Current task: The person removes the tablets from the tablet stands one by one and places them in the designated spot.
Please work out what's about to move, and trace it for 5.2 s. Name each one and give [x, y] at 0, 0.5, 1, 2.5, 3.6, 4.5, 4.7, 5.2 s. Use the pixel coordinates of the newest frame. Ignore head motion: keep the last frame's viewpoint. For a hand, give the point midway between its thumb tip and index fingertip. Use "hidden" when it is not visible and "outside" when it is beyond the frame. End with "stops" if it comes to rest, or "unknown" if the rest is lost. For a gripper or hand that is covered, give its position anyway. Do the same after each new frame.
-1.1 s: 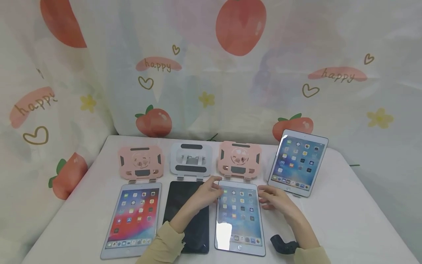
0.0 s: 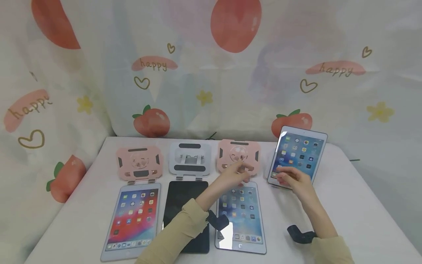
white tablet with blue screen: [297, 159] [297, 159] [297, 159] [298, 160] [297, 160] [301, 161] [303, 162] [306, 166]
left hand: [259, 170] [269, 161] [276, 149] [287, 132] [287, 135] [289, 136] [290, 137] [293, 141]
right hand: [286, 169] [299, 163] [317, 152] [332, 140] [331, 142] [336, 144] [337, 145] [342, 148]

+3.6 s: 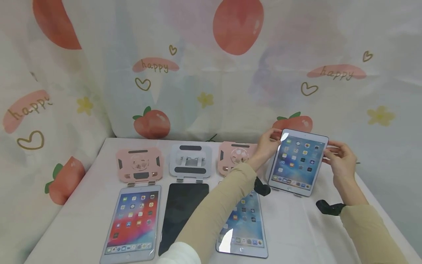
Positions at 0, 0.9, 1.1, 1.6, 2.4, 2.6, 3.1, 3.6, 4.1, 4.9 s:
white tablet with blue screen: [298, 163] [302, 163] [304, 165] [307, 169] [310, 184] [310, 190] [311, 205] [309, 219] [309, 225] [305, 230]
left hand: [288, 137] [290, 139] [291, 139] [294, 143] [297, 157] [297, 162] [295, 174] [293, 186] [289, 193] [283, 197]
right hand: [333, 145] [337, 147] [339, 147] [343, 151] [347, 165] [346, 170] [345, 181] [340, 191] [335, 198] [329, 202]

